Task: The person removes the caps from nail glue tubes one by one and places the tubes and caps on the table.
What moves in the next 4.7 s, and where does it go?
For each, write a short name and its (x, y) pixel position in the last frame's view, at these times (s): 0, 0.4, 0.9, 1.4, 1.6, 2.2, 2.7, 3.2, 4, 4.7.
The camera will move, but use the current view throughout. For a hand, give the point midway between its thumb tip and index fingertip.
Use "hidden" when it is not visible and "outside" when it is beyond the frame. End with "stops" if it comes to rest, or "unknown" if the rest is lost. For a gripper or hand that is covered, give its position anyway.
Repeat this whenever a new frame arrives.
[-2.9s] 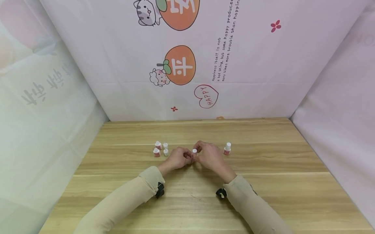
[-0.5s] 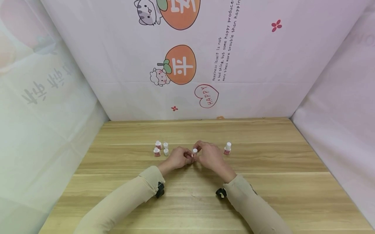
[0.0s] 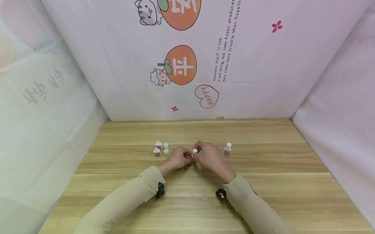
small pink nail glue bottle: (193, 157) (193, 157) (193, 157) (193, 158) (193, 158) (191, 159) (187, 160) (183, 160) (176, 161) (168, 161)
left hand: (196, 160) (196, 160) (196, 160) (196, 160) (196, 161) (193, 162) (189, 163) (186, 163) (178, 164) (170, 165)

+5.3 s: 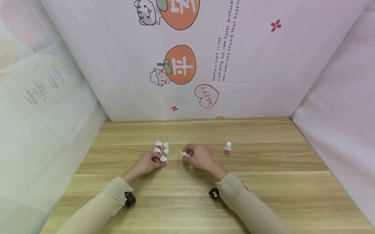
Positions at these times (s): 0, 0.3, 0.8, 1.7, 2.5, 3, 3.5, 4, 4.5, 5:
small pink nail glue bottle: (163, 161) (162, 160) (159, 159) (155, 159) stops
white glue cap with brush: (185, 154) (181, 154) (175, 155) (167, 157) stops
left hand: (166, 164) (164, 164) (161, 163) (158, 161) (154, 163) (153, 166) (156, 170) (160, 172) (165, 172) (172, 172)
right hand: (186, 155) (182, 155) (178, 156) (172, 158) (169, 158) (174, 158) (180, 159) (184, 160) (188, 160) (193, 160)

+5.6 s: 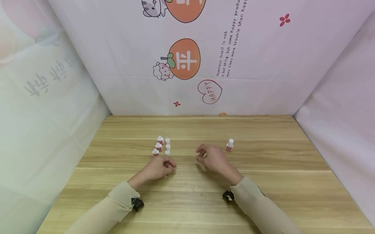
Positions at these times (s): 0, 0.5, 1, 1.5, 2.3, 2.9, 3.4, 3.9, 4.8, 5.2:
small pink nail glue bottle with white cap: (230, 146) (230, 146) (230, 146) (230, 146) (230, 145) (230, 145) (229, 145) (229, 144) (224, 147) (220, 149)
left hand: (178, 169) (183, 169) (187, 168) (190, 168) (191, 166) (193, 165) (194, 165) (194, 164) stops
right hand: (201, 156) (206, 154) (211, 154) (218, 150) (229, 145) (236, 141) (235, 141) (233, 141) (227, 145) (223, 147)

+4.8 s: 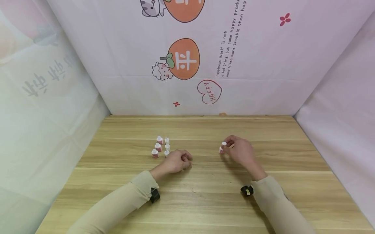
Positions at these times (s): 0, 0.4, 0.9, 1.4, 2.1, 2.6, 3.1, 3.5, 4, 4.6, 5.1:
small pink nail glue bottle with white cap: (223, 148) (219, 150) (213, 152) (209, 154) (203, 155) (200, 156) (197, 156) stops
right hand: (227, 145) (222, 148) (217, 150) (213, 152) (207, 153) (204, 154) (200, 155) stops

